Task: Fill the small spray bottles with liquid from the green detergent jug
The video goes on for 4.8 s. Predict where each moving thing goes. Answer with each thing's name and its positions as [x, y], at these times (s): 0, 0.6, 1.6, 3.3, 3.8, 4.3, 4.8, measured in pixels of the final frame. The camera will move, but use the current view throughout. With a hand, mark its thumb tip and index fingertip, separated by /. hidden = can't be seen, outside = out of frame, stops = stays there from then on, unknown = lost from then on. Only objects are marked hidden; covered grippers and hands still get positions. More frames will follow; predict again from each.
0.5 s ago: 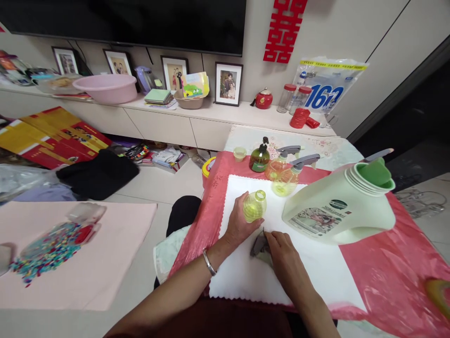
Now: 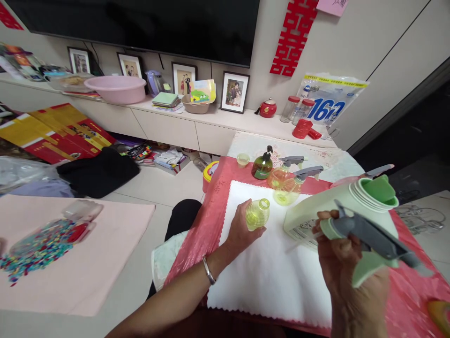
grey and green trigger spray head: [366, 239] [308, 187] [272, 206] [263, 204] stops
left hand: [264, 228]/[251, 201] [263, 229]/[251, 201] [265, 228]/[251, 201] [267, 208]/[263, 201] [263, 207]/[259, 204] [259, 205]/[257, 202] [266, 212]/[259, 203]
right hand: [334, 236]/[336, 216] [288, 190]/[294, 178] [265, 207]/[266, 196] [260, 206]/[261, 198] [271, 210]/[261, 204] [265, 210]/[264, 201] [257, 211]/[263, 202]

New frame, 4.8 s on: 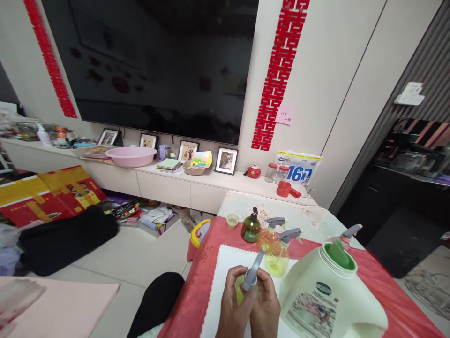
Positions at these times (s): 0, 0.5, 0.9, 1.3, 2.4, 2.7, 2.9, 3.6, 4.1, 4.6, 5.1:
left hand: [253, 285]/[248, 272] [251, 282]/[248, 271] [245, 278]/[245, 271] [251, 283]/[248, 271] [245, 276]/[246, 269] [245, 280]/[243, 274] [245, 280]/[244, 274] [243, 275]/[242, 273] [242, 273]/[243, 273] [242, 275]/[242, 274] [240, 278]/[238, 273]
right hand: [247, 284]/[253, 272] [256, 287]/[251, 269] [252, 288]/[252, 278] [249, 289]/[253, 280] [253, 288]/[254, 275] [251, 288]/[252, 277] [254, 288]/[252, 279] [251, 288]/[249, 273] [250, 288]/[247, 273] [250, 287]/[247, 270] [248, 285]/[245, 274]

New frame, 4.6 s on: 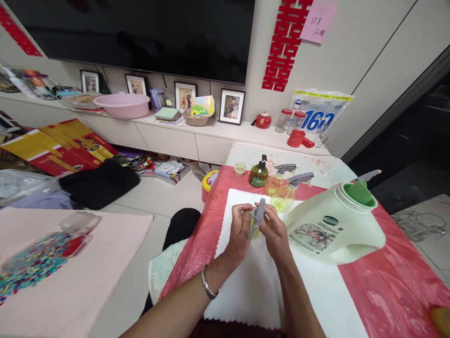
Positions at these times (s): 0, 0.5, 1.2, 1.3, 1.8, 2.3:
clear yellow spray bottle body: [255, 226] [252, 226] [275, 250] [298, 268] [426, 294] [395, 239]
grey and green trigger spray head: [259, 214] [255, 213] [302, 248] [347, 278] outside [438, 220]
left hand: [249, 210]/[249, 210] [247, 212]/[246, 209] [244, 221]/[242, 215] [244, 222]/[242, 215] [248, 225]/[244, 216] [249, 229]/[246, 219]
right hand: [256, 219]/[254, 207] [254, 218]/[252, 209] [292, 248]/[292, 237] [324, 270]/[328, 253] outside [424, 221]/[432, 232]

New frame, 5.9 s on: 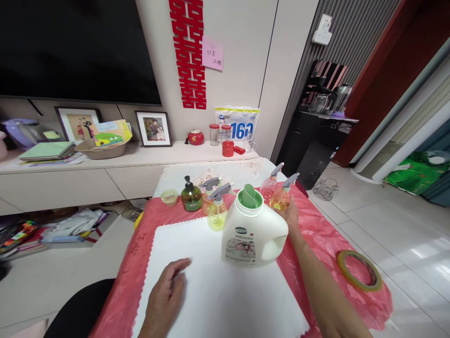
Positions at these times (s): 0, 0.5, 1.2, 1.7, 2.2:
left hand: [183, 275]/[185, 263] [184, 275]/[185, 263] [190, 265]/[192, 247] [224, 217]/[217, 201] [219, 224]/[212, 206]

